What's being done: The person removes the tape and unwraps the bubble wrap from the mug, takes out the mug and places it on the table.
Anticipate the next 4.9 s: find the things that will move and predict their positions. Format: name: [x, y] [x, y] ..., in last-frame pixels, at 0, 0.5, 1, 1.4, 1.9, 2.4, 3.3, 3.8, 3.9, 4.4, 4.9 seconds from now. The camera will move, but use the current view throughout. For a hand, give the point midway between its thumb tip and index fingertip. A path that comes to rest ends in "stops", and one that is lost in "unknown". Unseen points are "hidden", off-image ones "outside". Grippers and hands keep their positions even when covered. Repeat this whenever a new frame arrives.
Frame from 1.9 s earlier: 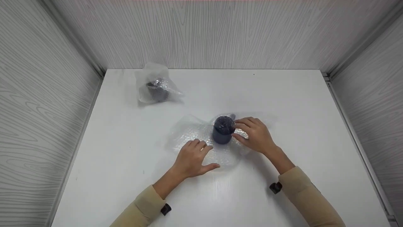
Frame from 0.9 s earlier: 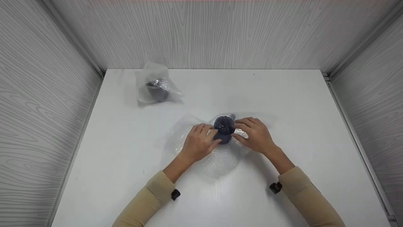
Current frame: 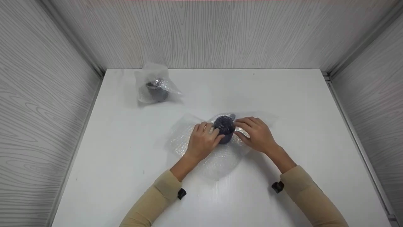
clear bubble wrap sheet: [217, 143] [217, 142] [217, 142] [216, 142] [217, 141] [216, 139] [216, 136] stops
right hand: [231, 125] [235, 122] [235, 122] [235, 120] [236, 113] [235, 106] [234, 95] [232, 94] [232, 93] [229, 97] [229, 102]

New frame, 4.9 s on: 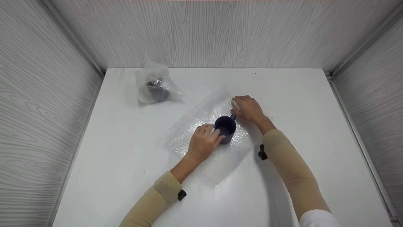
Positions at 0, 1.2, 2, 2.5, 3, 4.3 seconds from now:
left hand: [217, 131] [218, 131] [219, 126] [225, 122] [228, 123] [224, 124]
right hand: [229, 101] [242, 122] [240, 134] [240, 137] stops

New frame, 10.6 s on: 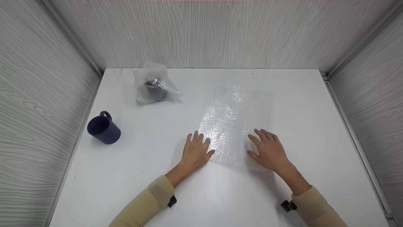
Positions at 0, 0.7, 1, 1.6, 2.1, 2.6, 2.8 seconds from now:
clear bubble wrap sheet: [237, 125] [244, 120] [247, 119] [252, 118] [262, 117] [272, 117] [277, 117]
left hand: [208, 142] [220, 140] [224, 141] [227, 142] [211, 126] [184, 105] [176, 98]
right hand: [246, 141] [238, 143] [239, 144] [243, 148] [253, 143] [264, 140] [267, 140]

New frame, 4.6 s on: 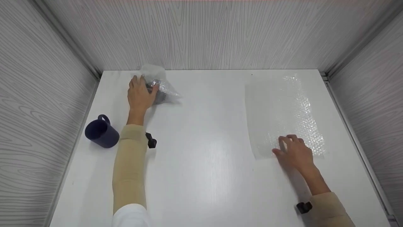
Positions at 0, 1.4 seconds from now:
left hand: [147, 77] [159, 85]

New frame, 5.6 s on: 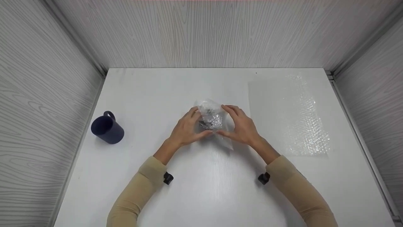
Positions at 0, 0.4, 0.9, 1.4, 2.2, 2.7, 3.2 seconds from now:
bubble-wrapped dark gray mug: [210, 120] [215, 123] [222, 127] [224, 128] [223, 131] [221, 131] hidden
left hand: [206, 120] [210, 122] [217, 125] [219, 128] [209, 125] [207, 128] unknown
right hand: [217, 116] [221, 120] [227, 124] [231, 126] [232, 128] [226, 132] unknown

